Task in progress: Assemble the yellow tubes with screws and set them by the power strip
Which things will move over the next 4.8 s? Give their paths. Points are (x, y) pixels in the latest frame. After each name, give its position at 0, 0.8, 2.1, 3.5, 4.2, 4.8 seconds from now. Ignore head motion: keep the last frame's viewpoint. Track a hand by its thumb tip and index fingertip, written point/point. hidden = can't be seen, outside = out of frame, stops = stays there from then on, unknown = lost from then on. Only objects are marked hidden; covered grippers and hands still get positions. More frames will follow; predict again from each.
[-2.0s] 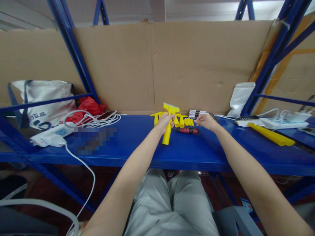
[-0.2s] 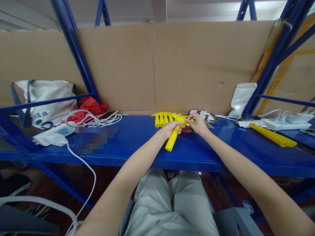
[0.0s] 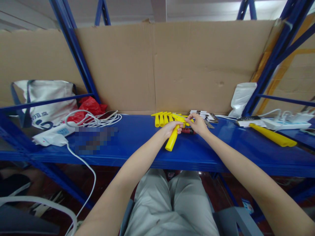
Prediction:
red and black screwdriver: (187, 131) (187, 131) (187, 131) (195, 117) (205, 111) (205, 111)
left hand: (183, 124)/(184, 122) (182, 123)/(181, 121) (179, 122)/(178, 119) (175, 120)/(173, 119) (178, 124)/(178, 122) (179, 125)/(180, 122)

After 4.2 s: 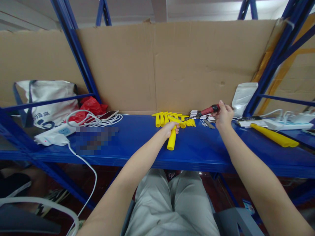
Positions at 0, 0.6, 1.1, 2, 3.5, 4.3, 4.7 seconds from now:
right hand: (220, 99)/(220, 107) (220, 99)/(219, 107) (222, 99)/(221, 107) (219, 101)/(222, 109) (212, 100)/(216, 105) (213, 100)/(216, 106) (212, 100)/(213, 105)

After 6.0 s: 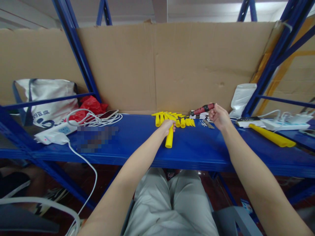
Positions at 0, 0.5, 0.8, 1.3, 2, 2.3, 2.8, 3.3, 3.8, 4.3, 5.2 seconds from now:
red and black screwdriver: (201, 110) (201, 112) (199, 110) (199, 113) (199, 112) (199, 112) (199, 112) (201, 114) (199, 112) (200, 114) (190, 126)

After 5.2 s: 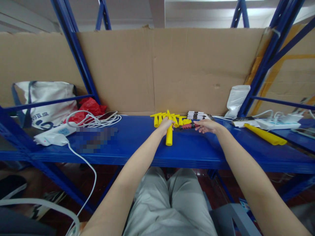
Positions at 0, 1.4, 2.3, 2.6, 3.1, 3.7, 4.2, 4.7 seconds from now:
yellow T-shaped scraper with tube handle: (170, 130) (171, 132) (171, 132) (171, 132) (171, 132) (173, 130) (176, 128) (176, 128)
left hand: (174, 123)/(175, 118) (175, 130)/(183, 125) (175, 128)/(181, 123) (175, 128)/(181, 123) (176, 129)/(181, 123) (176, 129)/(182, 123) (178, 129)/(185, 124) (178, 128)/(185, 123)
right hand: (191, 122)/(195, 125) (204, 127)/(199, 125) (200, 126)/(196, 124) (200, 125)/(196, 123) (199, 125)/(196, 124) (197, 125)/(196, 127) (185, 123)/(186, 124) (185, 123)/(186, 122)

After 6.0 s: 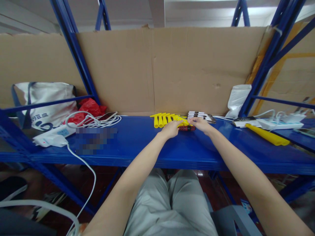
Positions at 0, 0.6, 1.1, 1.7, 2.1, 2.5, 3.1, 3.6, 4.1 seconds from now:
left hand: (178, 129)/(183, 121) (176, 129)/(185, 120) (175, 126)/(182, 113) (179, 127)/(179, 113) (179, 127)/(180, 113) (179, 127)/(180, 113) (179, 127)/(180, 113) (181, 129)/(180, 111) (183, 129)/(182, 114)
right hand: (187, 121)/(187, 124) (187, 119)/(188, 122) (202, 122)/(199, 122) (204, 128)/(201, 126) (203, 128)/(200, 126) (202, 127)/(200, 126) (203, 126)/(203, 126) (202, 126)/(202, 127) (190, 118)/(190, 119)

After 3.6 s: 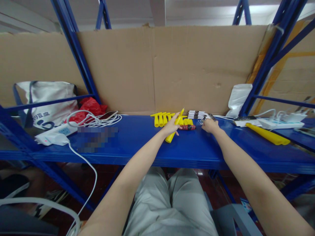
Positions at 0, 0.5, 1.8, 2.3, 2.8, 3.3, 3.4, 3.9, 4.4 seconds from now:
red and black screwdriver: (186, 128) (186, 128) (186, 128) (186, 128) (186, 128) (186, 128) (186, 128) (187, 123) (197, 117)
left hand: (181, 128)/(181, 110) (183, 128)/(183, 113) (185, 131)/(185, 117) (185, 130)/(186, 116) (185, 130)/(187, 115) (179, 122)/(175, 110) (177, 122)/(173, 111) (176, 122)/(171, 112) (177, 124)/(171, 114)
right hand: (203, 125)/(202, 126) (191, 117)/(191, 119) (187, 118)/(189, 119) (187, 117)/(189, 118) (187, 117)/(188, 115) (190, 122)/(192, 123) (190, 127)/(192, 126) (191, 123)/(195, 122) (204, 106)/(209, 110)

